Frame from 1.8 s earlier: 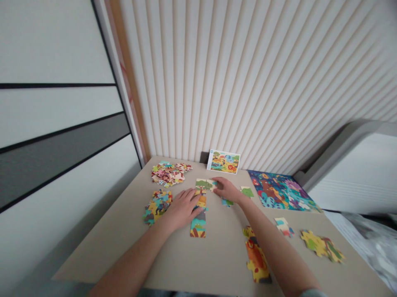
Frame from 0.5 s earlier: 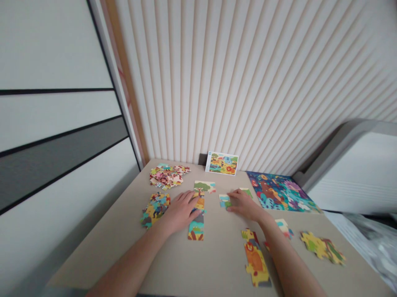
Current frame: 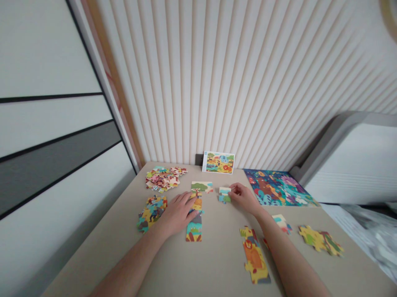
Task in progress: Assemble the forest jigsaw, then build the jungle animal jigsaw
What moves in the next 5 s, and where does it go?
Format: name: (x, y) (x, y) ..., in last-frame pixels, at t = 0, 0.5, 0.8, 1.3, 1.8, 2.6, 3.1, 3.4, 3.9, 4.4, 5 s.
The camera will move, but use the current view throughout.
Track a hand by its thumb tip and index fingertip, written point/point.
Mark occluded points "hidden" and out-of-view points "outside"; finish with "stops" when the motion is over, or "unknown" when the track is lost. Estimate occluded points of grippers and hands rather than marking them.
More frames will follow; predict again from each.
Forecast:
cream jigsaw piece with blue cloud and red patch: (281, 223) (281, 223) (281, 223) (281, 223) (281, 223) (281, 223) (281, 222) (276, 221) (268, 208) (215, 184) (214, 186)
right hand: (230, 193)/(230, 191) (231, 191)/(230, 189) (231, 190)/(231, 189) (233, 192)/(229, 187) (231, 194)/(229, 187) (237, 198)/(231, 192) (282, 230)/(285, 226) (280, 229)/(281, 221) (270, 211)/(271, 215) (221, 183)/(221, 184) (220, 187)/(221, 189)

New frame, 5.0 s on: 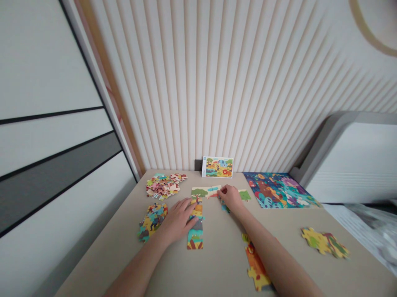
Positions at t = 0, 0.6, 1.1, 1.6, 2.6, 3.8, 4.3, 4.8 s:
jigsaw piece with blue cloud and green bush: (225, 207) (225, 207) (228, 205) (229, 195) (231, 195) stops
green jigsaw piece with brown trunk: (333, 244) (333, 244) (333, 244) (333, 244) (333, 244) (332, 243) (332, 241) (310, 231)
right hand: (220, 191)/(222, 193) (218, 194)/(221, 192) (232, 208)/(232, 202) (233, 190)/(229, 188) (234, 191)/(232, 190) (326, 245)/(328, 237) (325, 243)/(327, 234) (309, 238)/(301, 226)

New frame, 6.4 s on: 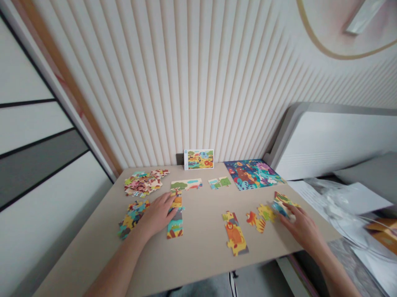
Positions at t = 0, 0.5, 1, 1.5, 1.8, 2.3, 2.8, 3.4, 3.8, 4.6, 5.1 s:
blue elephant jigsaw piece: (282, 210) (206, 183) (202, 183) stops
left hand: (176, 208)/(177, 196) (185, 195)/(187, 188) (186, 198)/(189, 188) stops
right hand: (279, 214)/(281, 204) (212, 188)/(207, 181) (209, 188)/(202, 183) (208, 188)/(201, 184) (217, 188)/(213, 179) (217, 188)/(213, 178) (214, 188)/(210, 183) (213, 186)/(210, 185) (216, 188)/(209, 185) (229, 185)/(223, 179) (225, 185)/(221, 177)

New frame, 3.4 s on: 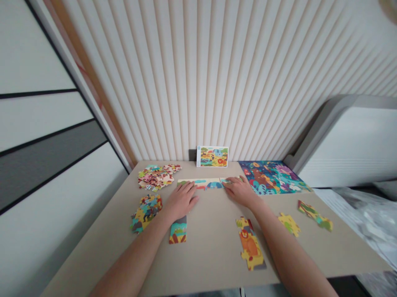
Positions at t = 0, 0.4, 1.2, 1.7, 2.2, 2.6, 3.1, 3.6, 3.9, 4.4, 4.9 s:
left hand: (197, 197)/(198, 187) (197, 198)/(198, 187) (197, 198)/(198, 187) (197, 198)/(199, 187) (196, 198)/(199, 187) (196, 198)/(199, 187) (186, 192)/(190, 189) (185, 191)/(191, 186) (182, 192)/(190, 186) (179, 231)/(183, 218) (178, 237)/(182, 223)
right hand: (227, 188)/(223, 185) (229, 189)/(222, 185) (243, 188)/(237, 180) (239, 187)/(235, 177) (236, 188)/(232, 180) (236, 187)/(230, 183) (241, 184)/(236, 182) (243, 183)/(239, 183) (255, 173)/(250, 171) (301, 227)/(297, 219) (297, 227)/(292, 222)

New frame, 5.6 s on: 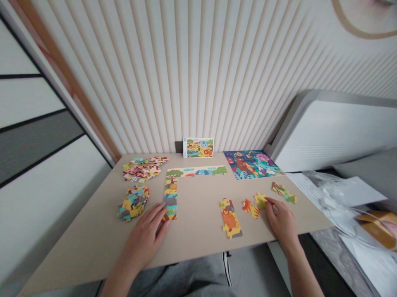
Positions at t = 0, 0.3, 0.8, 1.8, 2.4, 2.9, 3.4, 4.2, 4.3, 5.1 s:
orange and yellow lion jigsaw strip: (230, 219) (230, 219) (231, 208) (234, 204) stops
red and yellow tiger-striped jigsaw piece: (251, 208) (251, 208) (251, 208) (252, 211) (238, 193) (225, 170) (228, 181) (227, 184) (227, 184) (219, 191)
left hand: (167, 222)/(169, 208) (167, 223)/(169, 209) (167, 223)/(169, 209) (167, 223)/(169, 209) (167, 223)/(169, 209) (179, 216)/(184, 204) (231, 210)/(233, 207) (235, 225)/(235, 219) (235, 225)/(235, 219) (227, 209)/(230, 204)
right hand: (268, 203)/(265, 199) (253, 227)/(246, 218) (239, 224)/(232, 213) (253, 221)/(254, 211) (242, 199)/(241, 191) (229, 168)/(229, 166) (230, 173)/(229, 169) (225, 175)/(221, 173) (224, 176)/(220, 174) (224, 177)/(218, 177)

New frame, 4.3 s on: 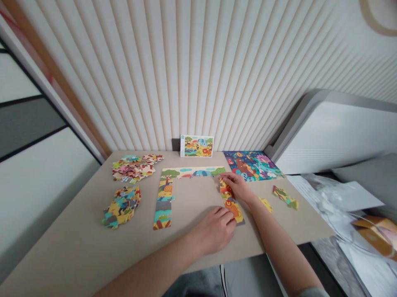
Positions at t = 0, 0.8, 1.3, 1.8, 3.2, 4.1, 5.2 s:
red and yellow tiger-striped jigsaw piece: (226, 186) (218, 194) (218, 198) (218, 201) hidden hidden hidden
green jigsaw piece with brown trunk: (280, 193) (280, 193) (280, 193) (280, 193) (271, 190) (248, 198) (267, 211)
left hand: (234, 234)/(235, 227) (226, 216)/(229, 210) (219, 212)/(222, 209) (221, 211)/(221, 201) (233, 230)/(233, 213) (229, 221)/(232, 208) (240, 217)/(244, 209)
right hand: (224, 179)/(220, 176) (225, 180)/(217, 180) (228, 183)/(220, 181) (229, 183)/(220, 182) (274, 191)/(277, 184) (254, 191)/(253, 187) (272, 217)/(268, 213)

